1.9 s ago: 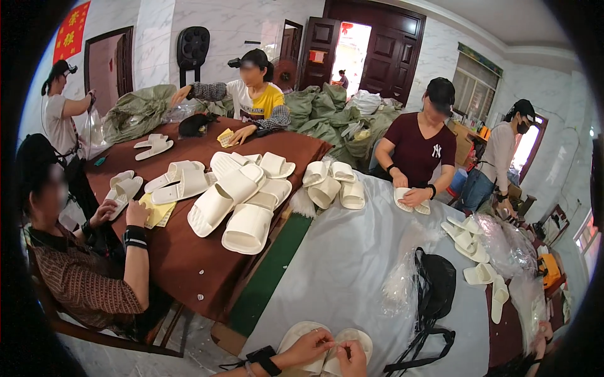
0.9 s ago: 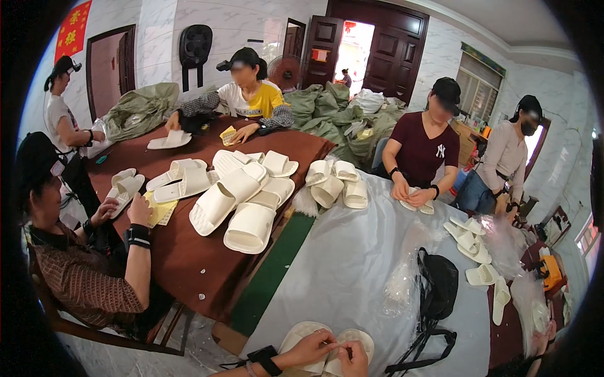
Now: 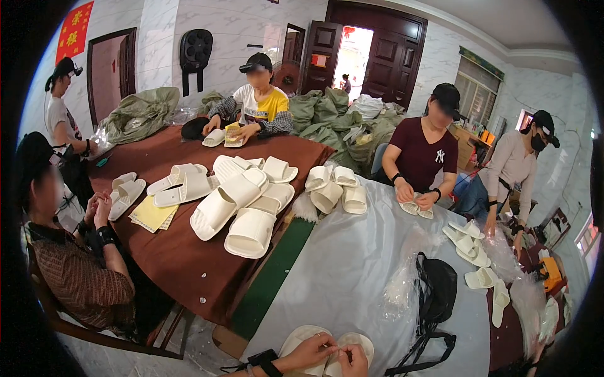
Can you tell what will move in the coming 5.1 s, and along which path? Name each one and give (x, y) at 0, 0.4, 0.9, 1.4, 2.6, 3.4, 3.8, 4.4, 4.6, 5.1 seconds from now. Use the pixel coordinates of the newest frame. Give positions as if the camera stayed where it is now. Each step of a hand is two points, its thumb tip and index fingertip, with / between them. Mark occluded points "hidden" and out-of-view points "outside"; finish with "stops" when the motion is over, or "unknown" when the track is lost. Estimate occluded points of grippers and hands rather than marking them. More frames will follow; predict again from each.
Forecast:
cream slide slipper: (351, 355) (351, 355) (351, 355) (351, 355) (351, 355) (351, 355) (351, 355) (351, 355) (351, 355) (344, 368)
left hand: (336, 349)/(335, 346) (329, 327)/(332, 315) outside (221, 366)/(219, 373) (238, 356)/(233, 356) (238, 361)/(233, 358) (240, 371)/(236, 366) (256, 363)/(254, 361) (285, 331)/(279, 317) (317, 342)/(310, 317)
right hand: (344, 353)/(342, 349) (421, 351)/(411, 346) outside (324, 359)/(315, 362) outside/(337, 376) outside outside outside (389, 370)/(403, 352) (345, 347)/(349, 334)

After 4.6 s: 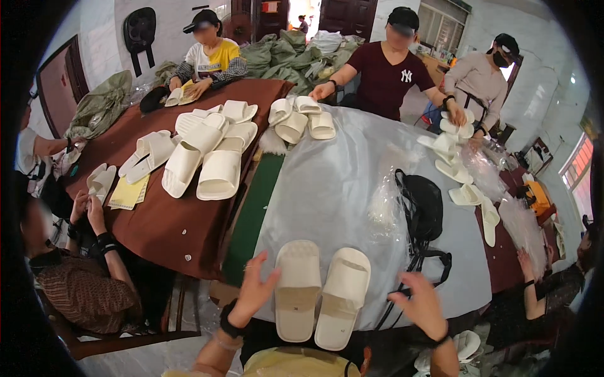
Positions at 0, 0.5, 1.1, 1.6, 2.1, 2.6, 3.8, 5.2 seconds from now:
cream slide slipper: (297, 287) (308, 287) (473, 234) (476, 240) stops
cream slide slipper: (343, 296) (346, 302) (494, 229) (493, 240) stops
cream slide slipper: (189, 160) (189, 160) (197, 143) (188, 144) (354, 263) (348, 294) (305, 271) (305, 270)
cream slide slipper: (212, 135) (212, 135) (209, 130) (206, 133) (382, 251) (410, 276) (343, 281) (346, 280)
left hand: (277, 273)/(269, 259) (311, 278)/(299, 253) (212, 155)/(201, 149) (190, 163)/(177, 162) (326, 288)/(324, 280) (322, 314)/(328, 306) (315, 314)/(299, 282) (346, 334)/(348, 320)
right hand: (390, 299)/(401, 277) (341, 279)/(344, 266) (488, 249)/(490, 244) (412, 291)/(410, 278) (389, 264)/(375, 251) (459, 282)/(454, 276) (344, 285)/(357, 257) (408, 271)/(415, 269)

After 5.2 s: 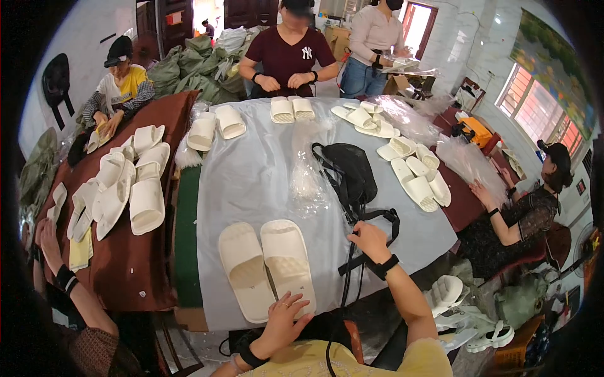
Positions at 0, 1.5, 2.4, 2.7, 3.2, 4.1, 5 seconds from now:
left hand: (311, 317)/(307, 303) (315, 301)/(326, 303) (281, 282)/(292, 283) (288, 263)/(295, 262) (290, 262)/(297, 261) (254, 287)/(260, 272) (254, 262)/(260, 261)
right hand: (351, 236)/(358, 232) (323, 343)/(333, 342) (321, 245)/(324, 246) (301, 222)/(304, 222) (280, 227)/(289, 220) (281, 223)/(286, 226) (251, 234)/(249, 231)

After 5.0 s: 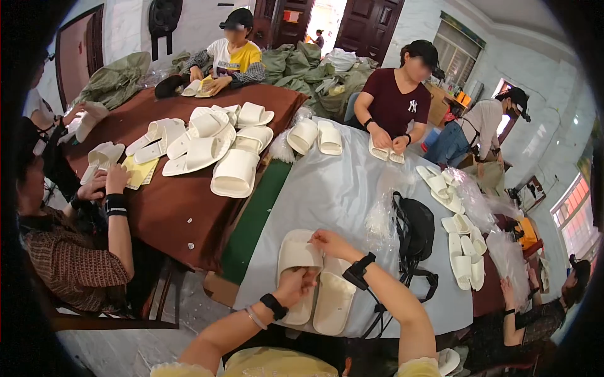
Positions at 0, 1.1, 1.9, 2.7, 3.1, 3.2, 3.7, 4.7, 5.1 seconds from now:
right hand: (314, 244)/(312, 240) (324, 239)/(320, 240) (329, 275)/(327, 269) (324, 276)/(324, 273) stops

